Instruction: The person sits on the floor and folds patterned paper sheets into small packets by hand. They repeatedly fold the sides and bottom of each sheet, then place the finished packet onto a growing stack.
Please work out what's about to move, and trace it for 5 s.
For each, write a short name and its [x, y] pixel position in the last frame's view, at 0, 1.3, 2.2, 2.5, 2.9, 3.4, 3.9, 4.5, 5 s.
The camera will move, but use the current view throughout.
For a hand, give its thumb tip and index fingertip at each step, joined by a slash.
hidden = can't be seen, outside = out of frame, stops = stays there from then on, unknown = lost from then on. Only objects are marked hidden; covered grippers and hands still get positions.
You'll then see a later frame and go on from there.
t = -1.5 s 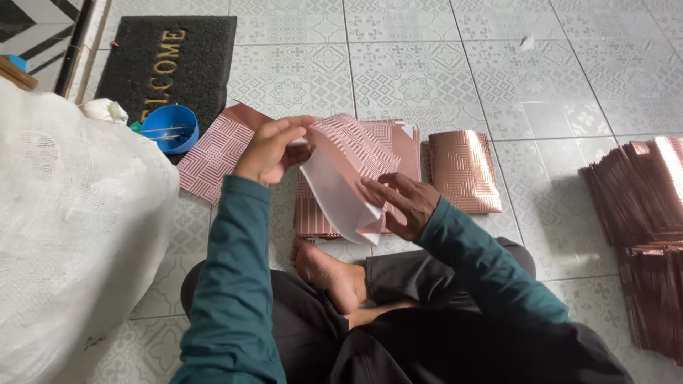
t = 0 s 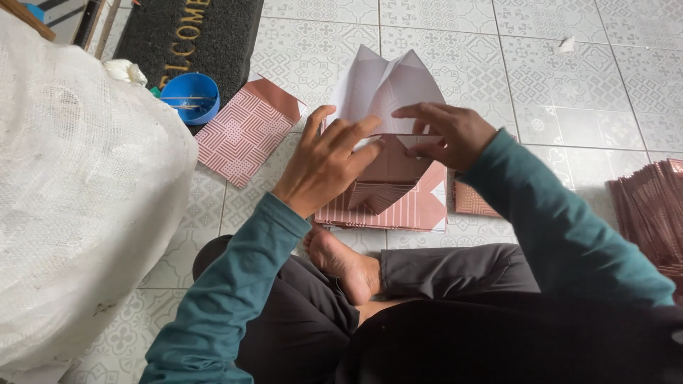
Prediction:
pink patterned paper bag: [386, 128] [383, 113] [393, 126] [380, 129] [375, 131] [378, 136] stops
left hand: [369, 149]/[374, 146] [379, 177]/[373, 178] [380, 188]/[371, 179] [390, 184]/[387, 176] [379, 183]/[381, 177] [387, 185]/[385, 178] [386, 184]/[387, 184] [384, 183]/[386, 182] [356, 173]/[332, 147]
right hand: [409, 151]/[397, 114] [380, 189]/[380, 183] [398, 179]/[394, 166] [385, 180]/[386, 170] [392, 182]/[385, 153] [408, 171]/[404, 162] [399, 181]/[400, 174] [384, 185]/[389, 184] [408, 173]/[422, 170]

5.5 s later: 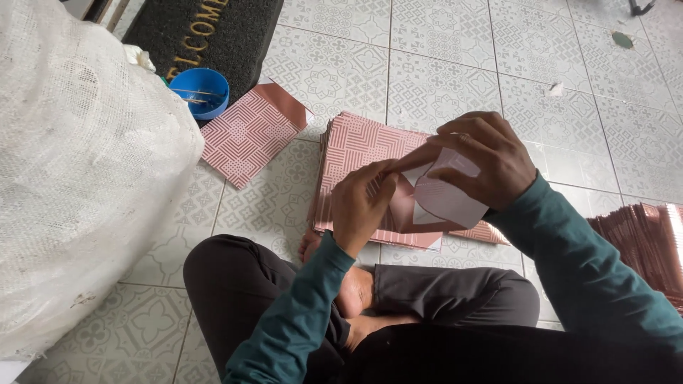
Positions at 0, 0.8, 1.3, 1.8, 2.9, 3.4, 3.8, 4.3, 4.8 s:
pink patterned paper bag: [425, 190] [431, 193] [434, 195] [440, 160] [447, 170] [442, 164] [446, 165] [449, 169] [439, 159]
left hand: [395, 175]/[397, 162] [394, 179]/[403, 175] [388, 183]/[394, 178] [450, 232]/[436, 179] [440, 206]/[439, 181] [418, 216]/[423, 197] [425, 215]/[419, 210] [411, 210]/[421, 209] [427, 224]/[424, 205]
right hand: [432, 171]/[433, 139] [429, 157]/[435, 157] [433, 146]/[432, 147] [481, 121]/[477, 132] [463, 199]/[463, 160] [440, 219]/[446, 203] [428, 216]/[432, 209] [451, 223]/[447, 221] [450, 211]/[446, 200]

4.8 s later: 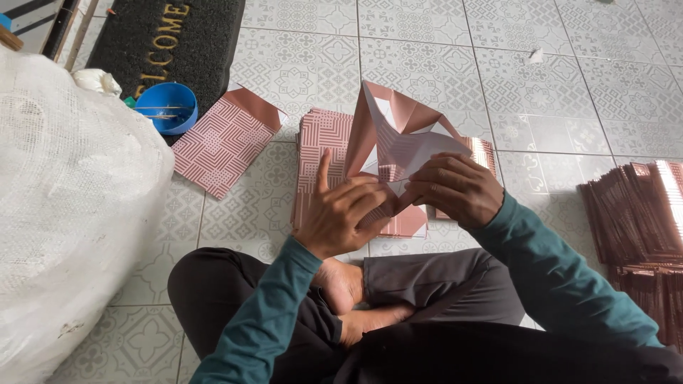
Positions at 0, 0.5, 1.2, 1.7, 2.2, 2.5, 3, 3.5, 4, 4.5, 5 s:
pink patterned paper bag: [397, 149] [396, 147] [387, 149] [395, 165] [406, 188] [407, 191] [403, 195] [399, 167] [366, 167] [360, 169] [361, 169]
left hand: [394, 217]/[389, 197] [408, 203]/[410, 192] [392, 213]/[400, 199] [359, 168]/[357, 156] [364, 174]/[376, 162] [370, 175]/[377, 164] [357, 174]/[367, 167] [346, 159]/[357, 152] [331, 204]/[339, 189] [325, 206]/[334, 186] [323, 203]/[333, 196]
right hand: [413, 201]/[409, 190] [411, 196]/[414, 195] [417, 205]/[422, 198] [409, 226]/[413, 209] [383, 153]/[389, 144] [383, 147]/[391, 145] [359, 160]/[363, 158] [447, 172]/[436, 111] [403, 200]/[400, 184] [406, 197]/[391, 181] [395, 197]/[392, 188]

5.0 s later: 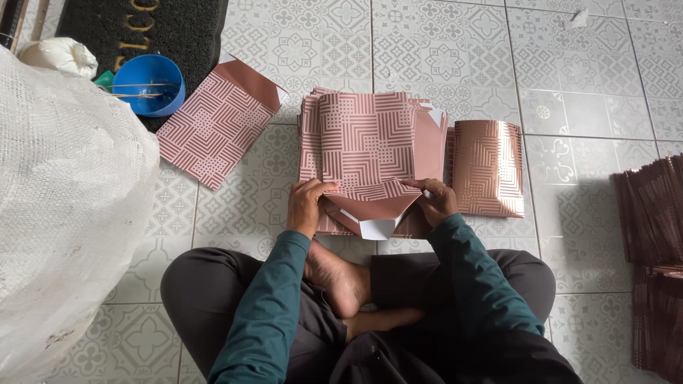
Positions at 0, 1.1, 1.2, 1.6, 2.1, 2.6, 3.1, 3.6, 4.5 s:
left hand: [326, 197]/[337, 189] [336, 200]/[338, 193] [337, 192]/[339, 192] [333, 186]/[333, 184] [328, 196]/[333, 196] [332, 194]/[335, 191] [334, 192]/[333, 187] [338, 189]/[340, 181] [357, 203]/[344, 177]
right hand: [406, 192]/[403, 182] [399, 193]/[397, 185] [405, 187]/[403, 181] [404, 185]/[411, 183] [407, 196]/[402, 191] [407, 192]/[411, 184] [408, 189]/[409, 182] [405, 189]/[408, 179] [387, 205]/[390, 180]

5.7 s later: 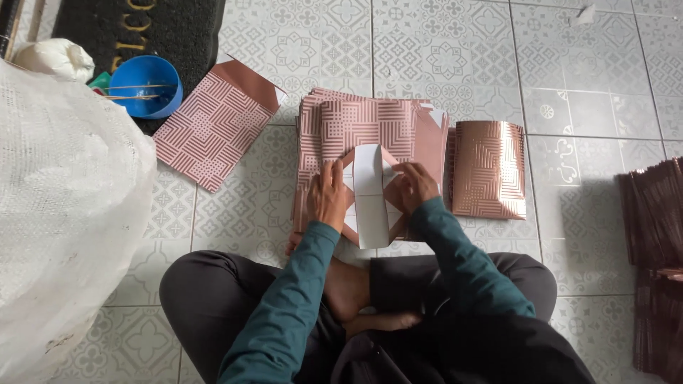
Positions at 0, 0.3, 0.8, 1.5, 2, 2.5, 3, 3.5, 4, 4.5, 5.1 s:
left hand: [340, 186]/[338, 162] [339, 182]/[338, 166] [349, 189]/[346, 193] [353, 214]/[351, 197] [351, 214]/[355, 191] [360, 222]/[360, 194] [358, 252]/[364, 208] [347, 232]/[356, 215] [357, 210]/[350, 198] [361, 205]/[374, 194] [364, 209]/[381, 194]
right hand: [400, 179]/[392, 167] [398, 177]/[400, 158] [413, 184]/[396, 182] [351, 196]/[358, 193] [392, 192]/[397, 194] [393, 205]/[388, 189] [392, 247]/[381, 212] [390, 244]/[390, 209] [392, 211]/[400, 204] [370, 225]/[372, 225] [339, 240]/[333, 228]

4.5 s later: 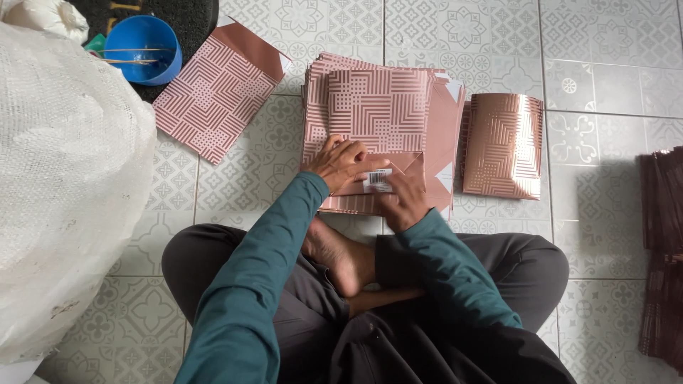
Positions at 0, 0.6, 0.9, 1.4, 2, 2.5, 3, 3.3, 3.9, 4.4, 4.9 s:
pink patterned paper bag: [377, 132] [377, 131] [376, 130] [377, 130] [376, 130] [374, 132] [376, 131] [376, 129] [373, 102] [404, 119] [526, 116]
left hand: [367, 176]/[381, 164] [370, 180]/[388, 165] [370, 182]/[385, 166] [372, 180]/[388, 164] [371, 179]/[389, 165] [370, 183]/[380, 166] [370, 178]/[389, 162] [394, 180]/[394, 160] [336, 149]/[331, 139] [350, 160]/[349, 161] [475, 162]/[463, 137]
right hand: [376, 196]/[378, 196] [343, 212]/[337, 199] [363, 211]/[360, 201] [391, 204]/[385, 195] [426, 204]/[426, 198] [407, 187]/[402, 182] [422, 204]/[420, 192] [419, 180]/[427, 178] [388, 163]/[377, 158] [425, 162]/[427, 164] [550, 155]/[569, 136]

